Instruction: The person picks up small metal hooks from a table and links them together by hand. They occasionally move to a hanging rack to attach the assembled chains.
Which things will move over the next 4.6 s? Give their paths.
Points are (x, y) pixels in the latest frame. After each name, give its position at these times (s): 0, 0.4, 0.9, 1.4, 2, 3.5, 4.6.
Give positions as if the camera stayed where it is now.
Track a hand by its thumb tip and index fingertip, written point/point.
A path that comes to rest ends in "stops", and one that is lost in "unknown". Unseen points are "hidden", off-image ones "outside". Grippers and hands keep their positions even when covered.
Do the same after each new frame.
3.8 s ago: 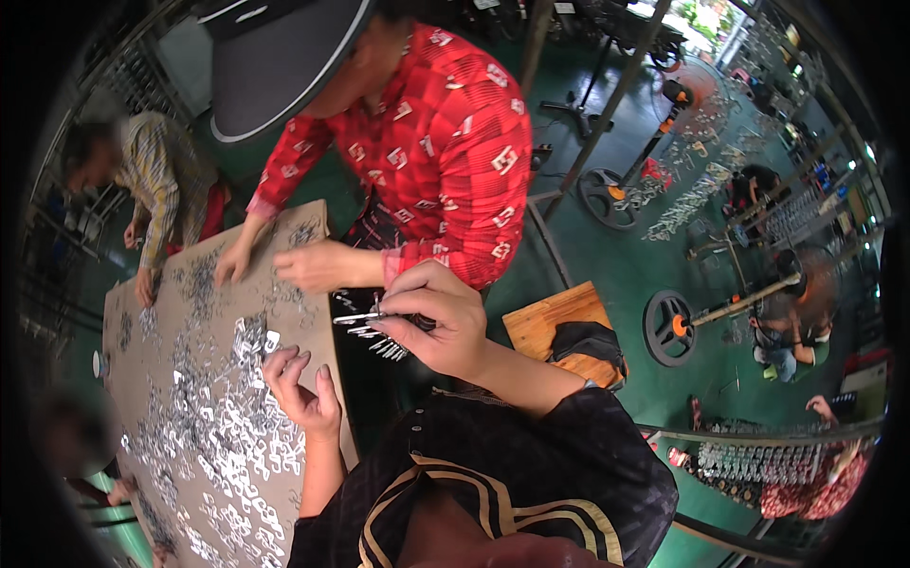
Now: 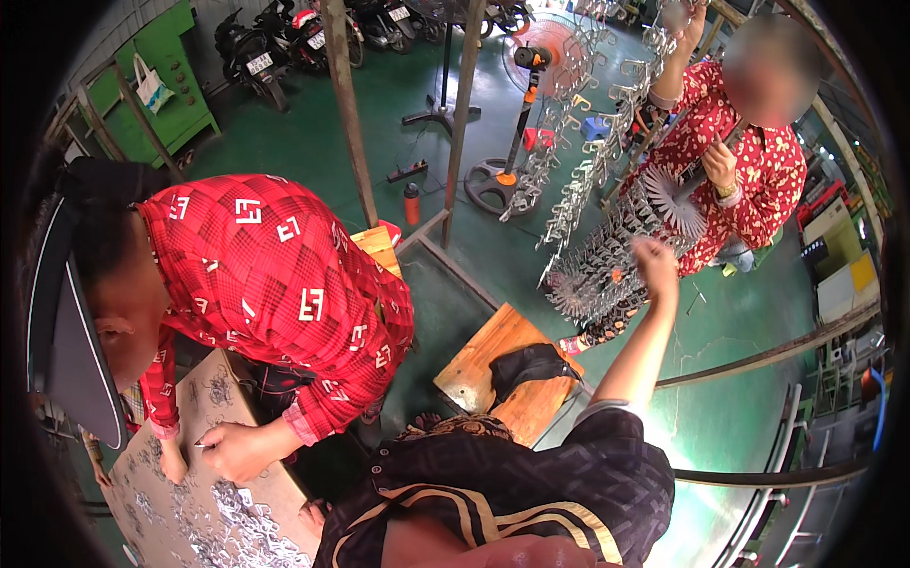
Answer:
chain of linked metal hooks: (597, 153) (597, 153) (595, 159) (598, 174) (591, 181) (584, 186) (578, 177)
right hand: (631, 240)/(630, 237) (575, 301)/(584, 289) (511, 274)/(518, 261) (524, 285)/(530, 285) (522, 291)/(531, 297) (521, 303)/(530, 308) (522, 291)/(529, 295)

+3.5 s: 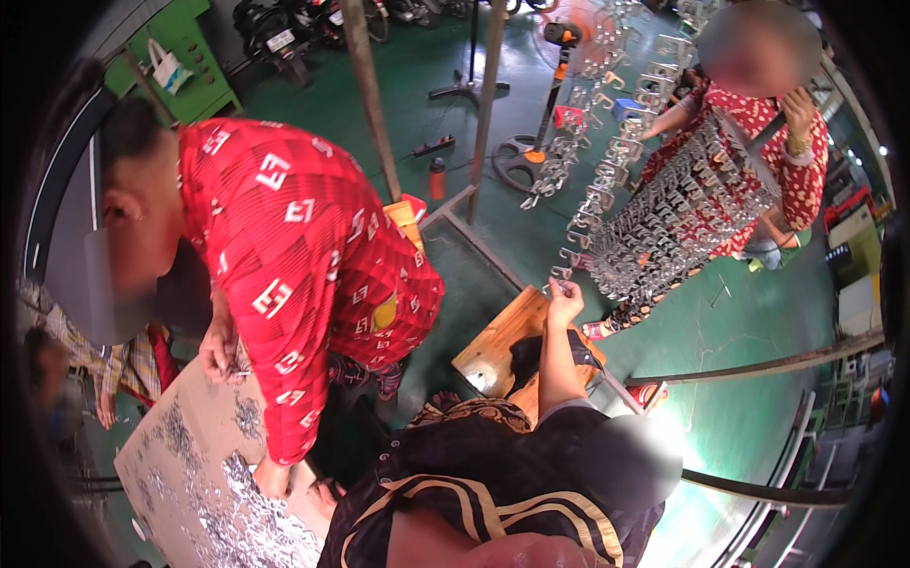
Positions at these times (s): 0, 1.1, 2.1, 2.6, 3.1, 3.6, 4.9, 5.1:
chain of linked metal hooks: (617, 159) (611, 150) (617, 148) (610, 157) (595, 162) (590, 165) (599, 152) (597, 151)
left hand: (332, 486)/(326, 481) (332, 486)/(327, 483) (332, 486)/(327, 481) (331, 487)/(325, 482) (330, 486)/(325, 483) (328, 486)/(323, 483) (338, 478)/(333, 473) (404, 407)/(404, 398)
right hand: (550, 278)/(559, 283) (551, 266)/(558, 270) (556, 256)/(558, 253) (548, 268)/(552, 264) (537, 267)/(543, 267) (554, 260)/(544, 268) (562, 253)/(549, 258) (563, 257)/(549, 264)

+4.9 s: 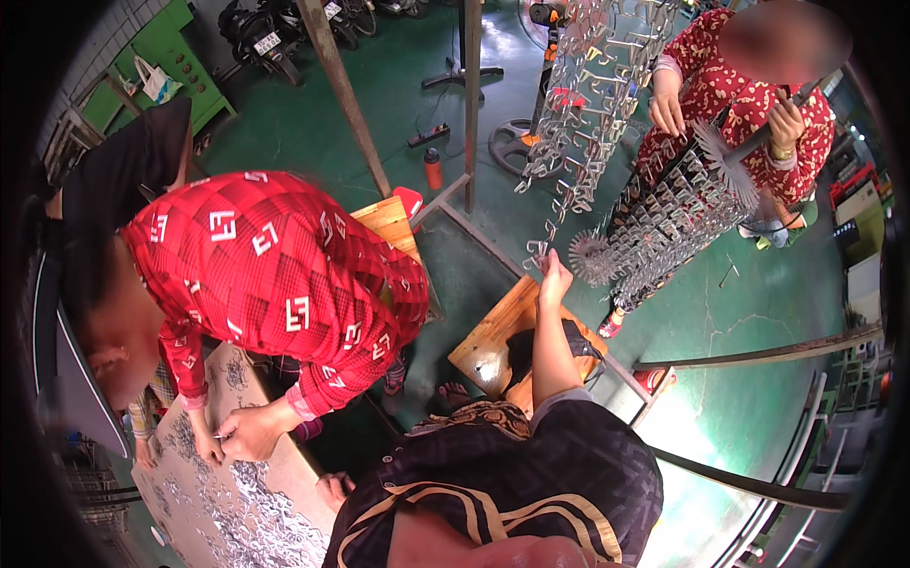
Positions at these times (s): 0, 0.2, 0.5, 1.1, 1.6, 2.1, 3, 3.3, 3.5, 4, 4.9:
chain of linked metal hooks: (586, 142) (584, 142) (583, 148) (572, 167) hidden hidden hidden hidden hidden hidden hidden
small silver metal hook: (536, 256) (535, 258) (527, 264) (523, 260) (547, 272) (555, 275) (580, 272) (579, 271) (578, 270) (580, 274) hidden
left hand: (344, 480)/(340, 475) (398, 415)/(397, 407) (502, 291)/(501, 282) (521, 270)/(523, 267) (538, 271)/(537, 269) (552, 269)/(552, 267) (579, 266)/(580, 264) (577, 265)/(577, 264) (575, 263)/(575, 262) (577, 270)/(578, 268) (496, 319)/(498, 314)
right hand: (553, 250)/(540, 255) (554, 254)/(540, 261) (547, 259)/(530, 267) (531, 266)/(526, 275) (555, 275)/(550, 273) (570, 285)/(572, 281) (580, 277)/(586, 269) (580, 273)/(584, 265) (580, 272)/(583, 262) (581, 273)/(583, 263) (578, 308)/(577, 299)

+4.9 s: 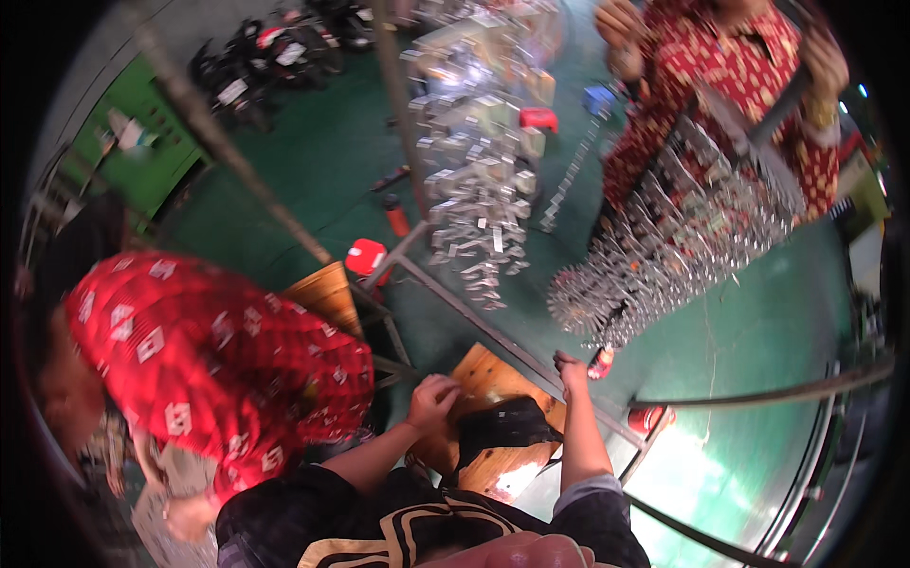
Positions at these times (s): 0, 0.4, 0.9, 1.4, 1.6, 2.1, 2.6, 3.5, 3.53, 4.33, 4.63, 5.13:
small silver metal hook: hidden hidden hidden hidden hidden hidden hidden hidden hidden (257, 531) (278, 520) (372, 442)
left hand: (458, 391)/(459, 386) (377, 493)/(379, 487) (273, 532)/(274, 531) (235, 511)/(232, 509) (235, 515)/(237, 512) (242, 483)/(237, 480) (250, 528)/(246, 523) (208, 507)/(207, 506) (212, 513)/(210, 511) (255, 539)/(252, 537) (273, 530)/(271, 526) (373, 454)/(372, 453)
right hand: (557, 363)/(556, 352) (565, 351)/(559, 339) (461, 389)/(452, 383) (441, 393)/(428, 386) (404, 411)/(393, 407) (339, 470)/(333, 469) (357, 462)/(350, 461) (365, 461)/(360, 457) (366, 460)/(360, 456) (350, 469)/(345, 466) (331, 497)/(319, 485) (384, 438)/(380, 433)

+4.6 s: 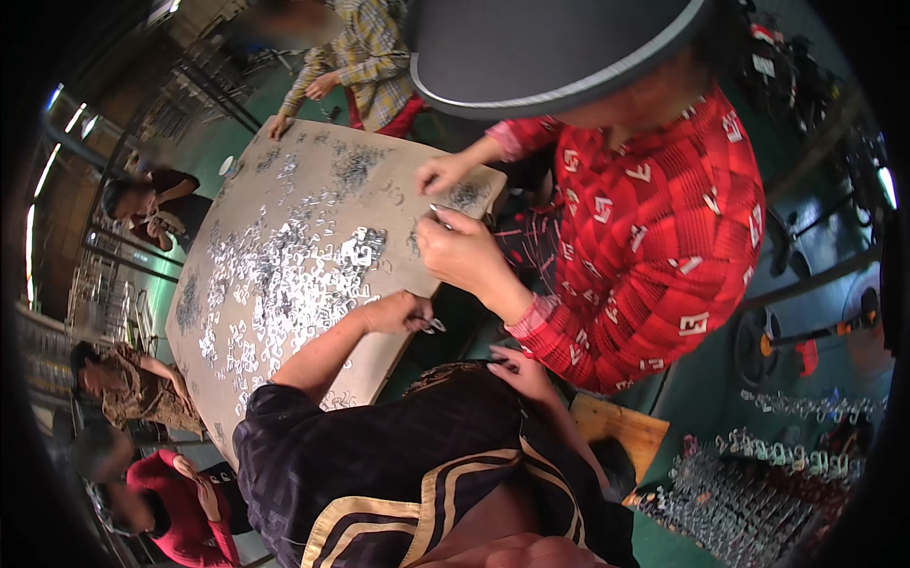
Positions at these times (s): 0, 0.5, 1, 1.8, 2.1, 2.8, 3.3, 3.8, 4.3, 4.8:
small silver metal hook: (434, 325) (580, 398) (649, 453) (677, 455) (684, 455) (675, 455) hidden hidden hidden hidden
left hand: (419, 325)/(422, 320) (575, 407)/(573, 404) (653, 447)/(654, 445) (681, 452)/(683, 447) (688, 450)/(690, 447) (676, 453)/(679, 450) (667, 451)/(674, 449) (649, 450)/(656, 449) (509, 429)/(514, 426) (442, 412)/(443, 406)
right hand: (493, 369)/(494, 348) (587, 405)/(587, 397) (638, 452)/(644, 446) (668, 460)/(673, 462) (676, 456)/(681, 460) (669, 456)/(677, 457) (656, 464)/(665, 461) (642, 476)/(651, 469) (561, 414)/(563, 407) (448, 411)/(447, 398)

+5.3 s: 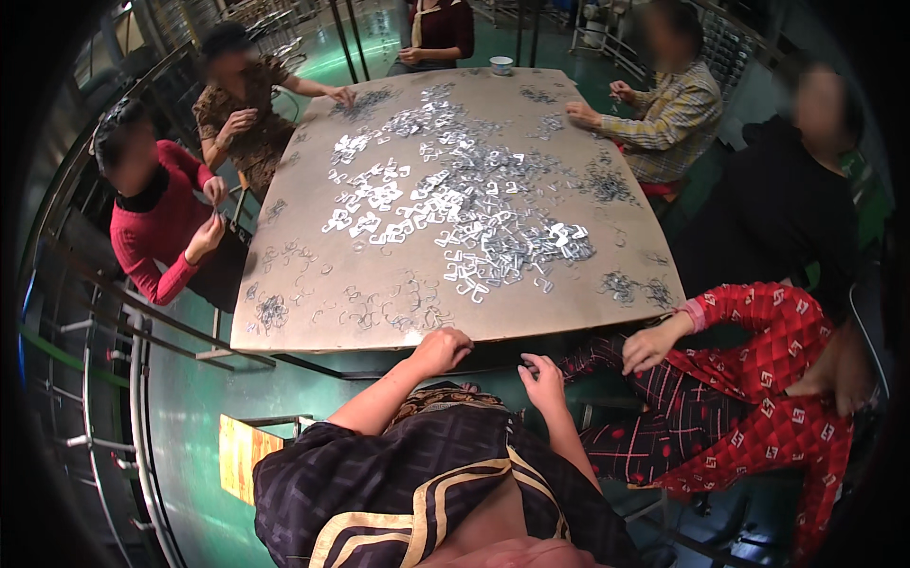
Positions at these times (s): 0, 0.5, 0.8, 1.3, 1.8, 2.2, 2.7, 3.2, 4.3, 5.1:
small metal hooks with wire links: hidden (480, 294) (481, 294) (479, 302) (466, 293) (464, 297) (487, 294) (514, 292) (492, 348) (503, 339)
left hand: (466, 352)/(467, 348) (426, 295)/(424, 295) (435, 293)/(431, 293) (465, 302)/(464, 301) (465, 292)/(463, 292) (465, 302)/(463, 300) (487, 300)/(486, 295) (499, 302)/(502, 294) (419, 292)/(416, 291) (491, 347)/(490, 340)
right hand: (520, 369)/(523, 357) (502, 338)/(507, 328) (484, 306)/(493, 292) (481, 308)/(489, 303) (498, 300)/(502, 289) (507, 288)/(507, 279) (515, 289)/(513, 280) (519, 300)/(523, 285) (500, 358)/(501, 342) (503, 353)/(514, 331)

